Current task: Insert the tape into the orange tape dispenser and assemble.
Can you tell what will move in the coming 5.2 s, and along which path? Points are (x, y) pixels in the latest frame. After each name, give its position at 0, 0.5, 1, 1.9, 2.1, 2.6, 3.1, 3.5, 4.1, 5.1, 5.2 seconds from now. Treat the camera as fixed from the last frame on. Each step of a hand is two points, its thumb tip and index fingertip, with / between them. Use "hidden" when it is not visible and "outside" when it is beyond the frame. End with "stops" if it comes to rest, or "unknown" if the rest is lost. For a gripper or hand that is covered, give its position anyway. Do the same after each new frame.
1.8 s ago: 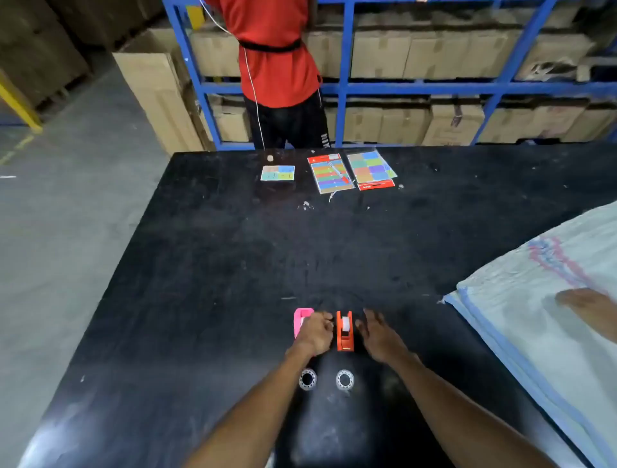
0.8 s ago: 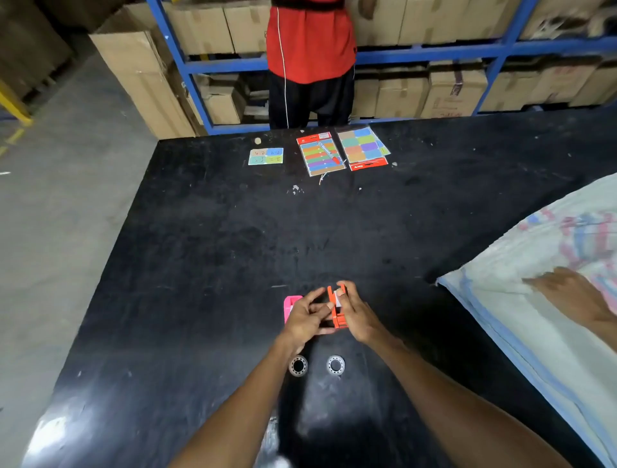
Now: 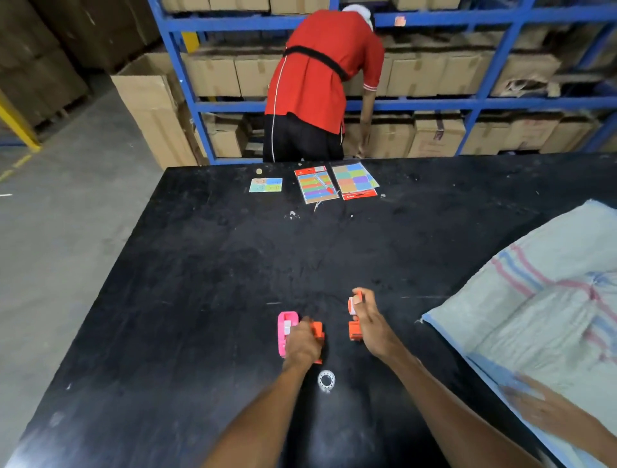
orange tape dispenser half with hub: (356, 322) (364, 324) (366, 330) (385, 345) (384, 349) (367, 367) (354, 373) (347, 359) (339, 358) (357, 334) (358, 330)
orange tape dispenser side cover: (317, 335) (320, 328) (320, 333) (320, 345) (320, 345) (320, 345) (320, 345) (320, 345) (320, 345) (323, 326) (337, 327)
clear tape roll: (352, 306) (355, 314) (355, 317) (358, 384) stops
clear tape roll: (327, 380) (327, 380) (327, 380) hidden hidden (328, 379) (340, 370) (330, 349) (330, 341) (354, 323) (355, 319)
left hand: (319, 337)/(317, 328) (317, 333)/(309, 322) (321, 331)/(318, 319) (357, 389)/(352, 375) (358, 409)/(357, 390) (323, 392)/(330, 370) (349, 384)/(345, 370) (344, 364)/(338, 349) (328, 357)/(328, 335) (325, 336)/(313, 321) (336, 331)/(334, 318)
right hand: (355, 295)/(350, 293) (361, 303)/(355, 298) (364, 306)/(357, 303) (388, 322)/(377, 313) (387, 328)/(375, 318) (364, 349)/(358, 339) (353, 361)/(344, 344) (347, 342)/(338, 328) (338, 336)/(328, 324) (362, 320)/(353, 312) (361, 315)/(354, 309)

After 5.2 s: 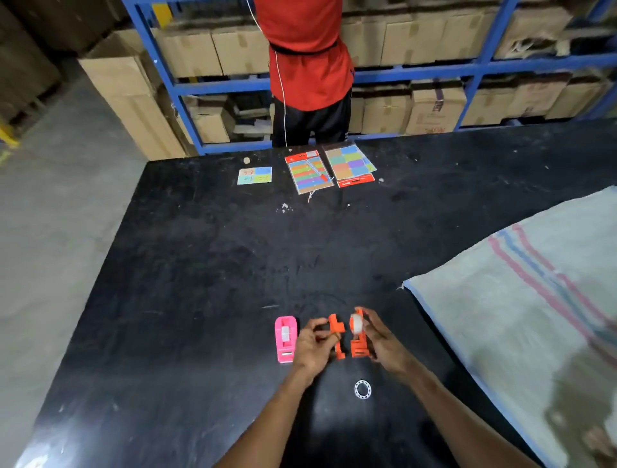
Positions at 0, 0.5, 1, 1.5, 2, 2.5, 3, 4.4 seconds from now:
orange tape dispenser half with hub: (360, 339) (339, 335) (326, 338) (320, 329) (318, 326) (306, 314) (311, 308) (336, 339)
orange tape dispenser side cover: (336, 335) (325, 338) (312, 342) (306, 333) (301, 331) (291, 320) (297, 315) (328, 333)
clear tape roll: (356, 323) (332, 329) (316, 334) (310, 323) (305, 324) (294, 310) (299, 302) (332, 323)
left hand: (336, 338)/(333, 325) (326, 337)/(323, 319) (312, 340)/(313, 326) (306, 325)/(321, 321) (305, 320)/(316, 313) (292, 312)/(304, 301) (298, 311)/(309, 304) (322, 340)/(337, 335)
right hand: (362, 321)/(354, 314) (342, 322)/(331, 311) (320, 322)/(314, 316) (324, 315)/(310, 299) (309, 310)/(309, 308) (303, 334)/(305, 337) (305, 349)/(306, 346) (336, 342)/(329, 332)

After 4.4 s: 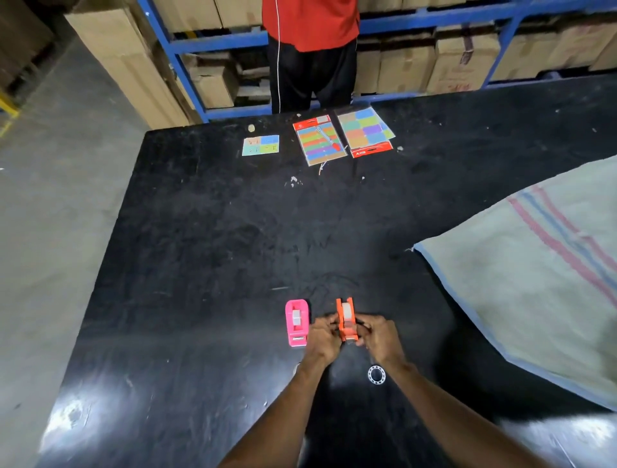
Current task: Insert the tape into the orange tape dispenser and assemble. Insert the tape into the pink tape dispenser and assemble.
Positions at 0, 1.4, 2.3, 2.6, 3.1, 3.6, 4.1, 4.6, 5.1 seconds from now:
clear tape roll: (303, 374) (303, 374) (303, 374) (303, 374) (303, 374) (303, 374) (299, 378) (281, 345) (279, 350)
clear tape roll: (296, 317) (296, 317) (297, 315) (292, 317) (286, 340) (321, 378) stops
small clear tape spindle: hidden hidden hidden hidden (280, 340) (273, 348) (266, 349) (271, 351) (271, 356)
left hand: (335, 325)/(351, 322) (270, 316)/(285, 314) (290, 326)/(295, 310) (281, 330)/(282, 303) (280, 341)/(288, 338) (271, 353)/(276, 349) (263, 353)/(266, 349) (268, 355)/(276, 350) (271, 365)/(274, 354)
right hand: (349, 327)/(342, 317) (346, 309)/(347, 317) (299, 325)/(299, 314) (294, 327)/(295, 312) (290, 350)/(291, 350) (325, 391)/(321, 363) (300, 390)/(292, 359) (282, 364)/(284, 343) (278, 371)/(279, 346)

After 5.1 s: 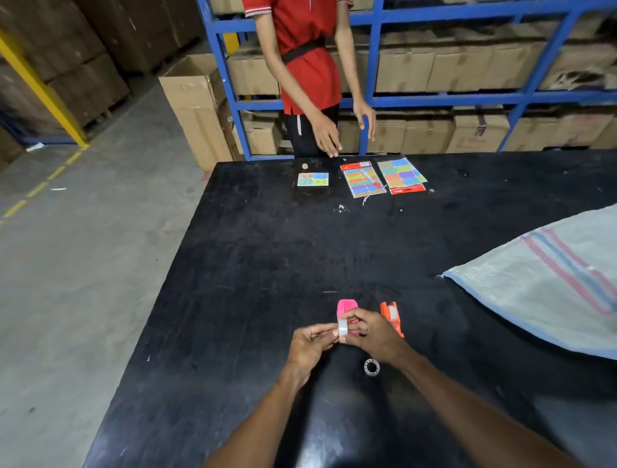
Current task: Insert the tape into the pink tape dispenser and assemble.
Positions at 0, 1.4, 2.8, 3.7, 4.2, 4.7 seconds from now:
clear tape roll: (419, 372) (419, 372) (419, 372) (419, 372) (421, 372) (372, 350)
clear tape roll: (343, 328) (349, 311) stops
clear tape roll: (372, 367) (372, 367) (372, 367) (372, 367) (371, 365) (336, 338)
left hand: (338, 337)/(340, 329) (339, 327)/(342, 305) (339, 322)/(344, 307) (334, 320)/(334, 289) (384, 391)/(382, 359) (338, 342)/(339, 335)
right hand: (343, 344)/(343, 324) (346, 316)/(350, 307) (356, 333)/(355, 329) (367, 358)/(363, 351) (422, 395)/(424, 364) (380, 362)/(376, 346)

